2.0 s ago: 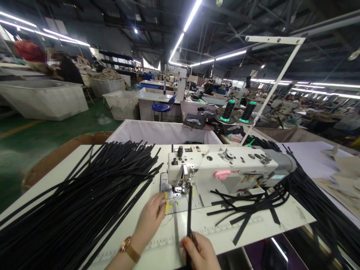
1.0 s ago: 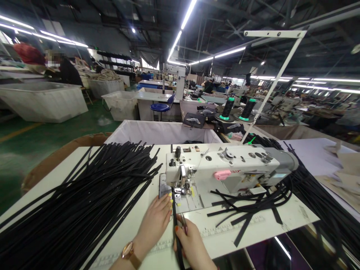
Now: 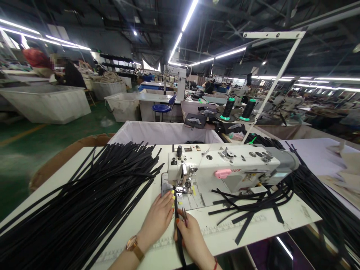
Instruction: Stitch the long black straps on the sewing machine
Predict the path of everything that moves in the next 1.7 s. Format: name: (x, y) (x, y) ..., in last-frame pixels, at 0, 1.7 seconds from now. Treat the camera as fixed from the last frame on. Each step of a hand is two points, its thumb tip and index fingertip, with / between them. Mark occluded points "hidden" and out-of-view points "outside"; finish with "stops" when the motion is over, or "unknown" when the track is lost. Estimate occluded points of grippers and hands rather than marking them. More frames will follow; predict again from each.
long black strap: (177, 224) (179, 214)
small thread snips: (185, 218) (194, 224)
left hand: (171, 208)/(177, 199) (166, 177)/(166, 180)
right hand: (177, 218)/(173, 216) (186, 224)/(188, 219)

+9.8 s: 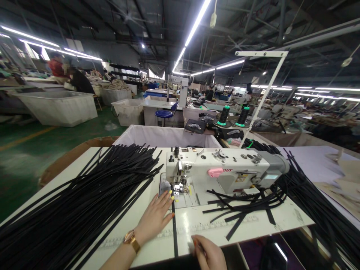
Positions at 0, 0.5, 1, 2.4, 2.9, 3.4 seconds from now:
long black strap: (174, 227) (173, 210) hidden hidden hidden (168, 185)
small thread snips: (200, 248) (193, 224) stops
left hand: (172, 214)/(175, 198) (173, 213)/(174, 198) (172, 213)/(174, 198) (173, 179)/(176, 178) (172, 180)/(175, 178) (166, 183)/(166, 184)
right hand: (196, 244)/(191, 242) (195, 225)/(189, 219) stops

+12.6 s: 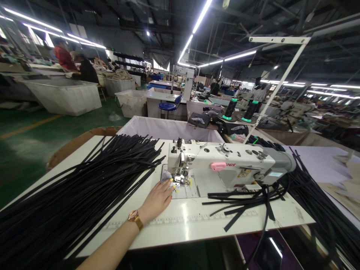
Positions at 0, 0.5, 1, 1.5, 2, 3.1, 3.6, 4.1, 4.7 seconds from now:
long black strap: hidden hidden (168, 227) (173, 214) (173, 214) (174, 214) (175, 206) (175, 202) (177, 220)
small thread snips: hidden hidden (176, 240) (178, 200) (178, 196) (179, 197) (182, 213) (188, 214) (168, 187)
left hand: (170, 196)/(176, 188) (170, 195)/(176, 188) (162, 188)/(166, 180) (167, 194)/(174, 189) (168, 194)/(174, 187) (168, 194)/(174, 186) (165, 177)/(170, 175) (166, 164)/(166, 166) (159, 175)/(160, 178)

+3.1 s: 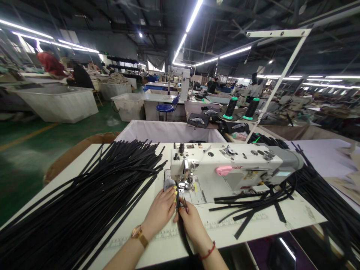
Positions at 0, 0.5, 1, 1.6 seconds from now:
long black strap: (181, 225) (181, 216) (181, 211) (185, 230)
small thread snips: (185, 205) (189, 224) (196, 223) (173, 195)
left hand: (173, 203)/(178, 193) (168, 184)/(174, 181) (169, 170)/(169, 172) (161, 183)/(163, 185)
right hand: (182, 210)/(176, 208) (185, 222)/(180, 211) (190, 222)/(191, 217) (171, 184)/(168, 190)

